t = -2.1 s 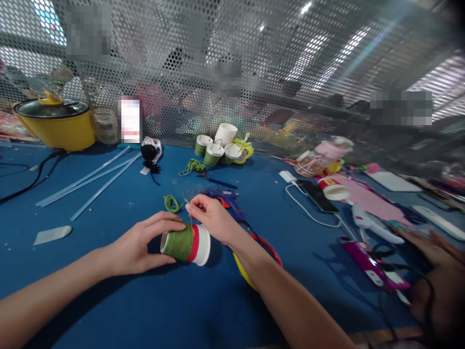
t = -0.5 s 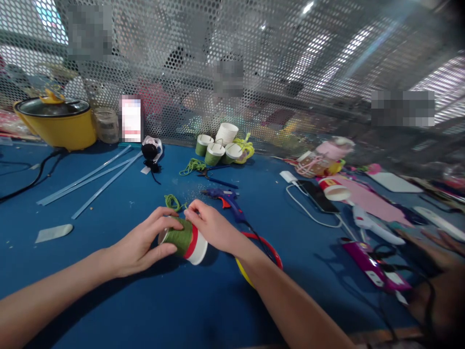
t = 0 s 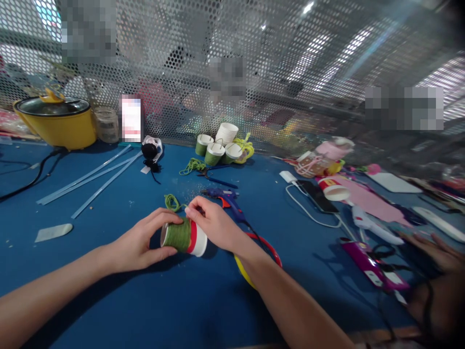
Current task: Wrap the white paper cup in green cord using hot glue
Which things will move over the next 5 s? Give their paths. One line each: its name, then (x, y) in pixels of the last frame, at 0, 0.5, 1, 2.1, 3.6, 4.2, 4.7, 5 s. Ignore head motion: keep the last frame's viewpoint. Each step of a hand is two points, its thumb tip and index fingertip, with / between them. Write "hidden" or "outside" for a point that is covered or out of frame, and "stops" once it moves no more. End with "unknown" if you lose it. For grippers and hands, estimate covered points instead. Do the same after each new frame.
white paper cup with red band: (185, 237) (186, 240) (186, 245) (181, 233) (179, 229) stops
blue hot glue gun: (227, 198) (227, 198) (227, 198) (231, 203) (230, 226) (230, 230) stops
left hand: (174, 247)/(184, 224) (174, 253)/(188, 223) (169, 258)/(188, 232) (168, 241)/(181, 227) (169, 238)/(180, 224) (170, 239)/(181, 220) stops
right hand: (187, 207)/(192, 216) (184, 208)/(188, 216) (185, 207)/(187, 214) (225, 218)/(223, 219) (219, 235)/(216, 231) (221, 241)/(219, 236) (222, 242)/(218, 239) (223, 246)/(222, 251)

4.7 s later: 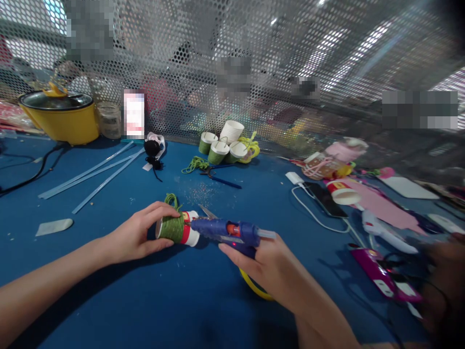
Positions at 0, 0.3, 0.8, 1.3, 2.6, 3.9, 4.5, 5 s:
left hand: (171, 239)/(180, 217) (172, 239)/(179, 216) (172, 238)/(179, 216) (172, 238)/(179, 216) (170, 246)/(183, 232) (173, 242)/(178, 219) stops
right hand: (224, 244)/(220, 241) (224, 248)/(224, 253) (224, 249)/(221, 248) (225, 247)/(221, 248) (222, 236)/(218, 234) (226, 247)/(222, 246) (226, 250)/(226, 256) (226, 245)/(229, 257)

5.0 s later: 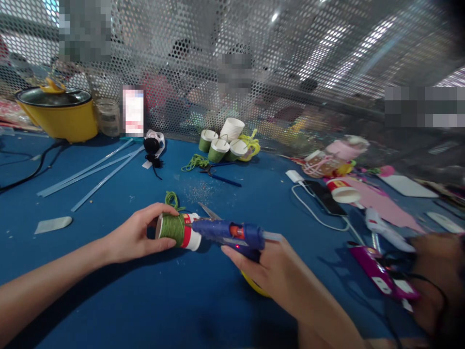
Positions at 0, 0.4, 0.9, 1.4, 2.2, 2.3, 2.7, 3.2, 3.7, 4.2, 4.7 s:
white paper cup with red band: (179, 231) (182, 235) (183, 234) (183, 232) (185, 240) (186, 240) (184, 240) (184, 243) stops
green cord: (171, 200) (171, 200) (171, 200) (171, 200) (173, 205) (174, 204) (177, 199) (181, 197) (179, 202) stops
blue hot glue gun: (235, 234) (232, 226) (235, 205) (228, 188) (230, 196) stops
left hand: (174, 240)/(178, 217) (174, 246)/(182, 223) (171, 247)/(185, 227) (170, 245)/(185, 230) (169, 251)/(187, 238) (169, 251)/(187, 238) (173, 249)/(186, 222) (176, 252)/(183, 226) (174, 260)/(186, 230) (173, 259)/(186, 233) (171, 258)/(188, 238)
right hand: (226, 243)/(229, 255) (224, 238)/(223, 236) (225, 217)/(227, 217) (227, 190)/(233, 198) (182, 213)/(183, 216) (183, 211)/(185, 216) (188, 207)/(188, 199) (192, 197)/(194, 194) (186, 206)/(187, 203) (183, 213)/(185, 209) (184, 215)/(184, 213)

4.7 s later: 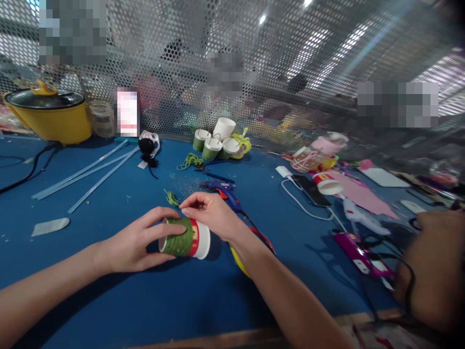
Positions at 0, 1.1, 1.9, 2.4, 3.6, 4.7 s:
white paper cup with red band: (186, 238) (177, 213) (180, 212) (180, 226) (187, 247) (179, 227)
green cord: (174, 200) (167, 196) (167, 196) (167, 196) (179, 176) (168, 171)
left hand: (170, 251)/(186, 232) (173, 223)/(170, 204) (174, 233)/(175, 198) (172, 242)/(184, 207) (174, 262)/(194, 227) (167, 240)/(179, 217)
right hand: (181, 211)/(181, 209) (181, 223)/(179, 196) (190, 215)/(188, 194) (186, 216)/(184, 204) (178, 137)/(173, 152) (230, 198)/(230, 198)

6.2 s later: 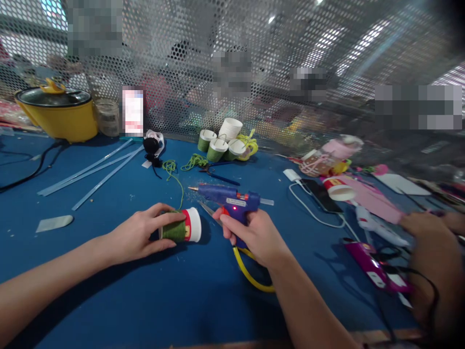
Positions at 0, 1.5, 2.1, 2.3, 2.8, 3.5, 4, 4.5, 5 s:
blue hot glue gun: (234, 201) (233, 226) (235, 227) (235, 225) (233, 223) (235, 224) (229, 217) (234, 225) (236, 229)
right hand: (219, 215)/(215, 217) (226, 236)/(220, 239) (230, 235)/(222, 238) (234, 234)/(221, 238) (240, 232)/(220, 234) (233, 234)/(220, 238) (225, 227)/(225, 240) (236, 237)/(223, 237) (231, 237)/(223, 243)

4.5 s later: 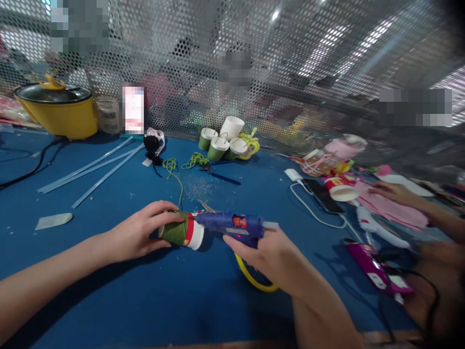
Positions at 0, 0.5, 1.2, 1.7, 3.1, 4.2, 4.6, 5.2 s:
green cord: (172, 169) (172, 169) (172, 169) (172, 169) (172, 169) (178, 187) stops
blue hot glue gun: (235, 225) (238, 229) (236, 233) (236, 227) (216, 186) hidden hidden (211, 184)
left hand: (169, 238)/(184, 220) (171, 239)/(183, 216) (173, 235)/(181, 211) (172, 239)/(182, 213) (168, 231)/(184, 216) (173, 239)/(180, 211) (174, 243)/(179, 215) (172, 244)/(183, 222)
right hand: (237, 236)/(224, 237) (232, 236)/(224, 242) (229, 241)/(227, 245) (232, 232)/(222, 238) (213, 187)/(222, 196) (191, 193)/(191, 186) (190, 193)/(192, 189) (188, 202)/(188, 199)

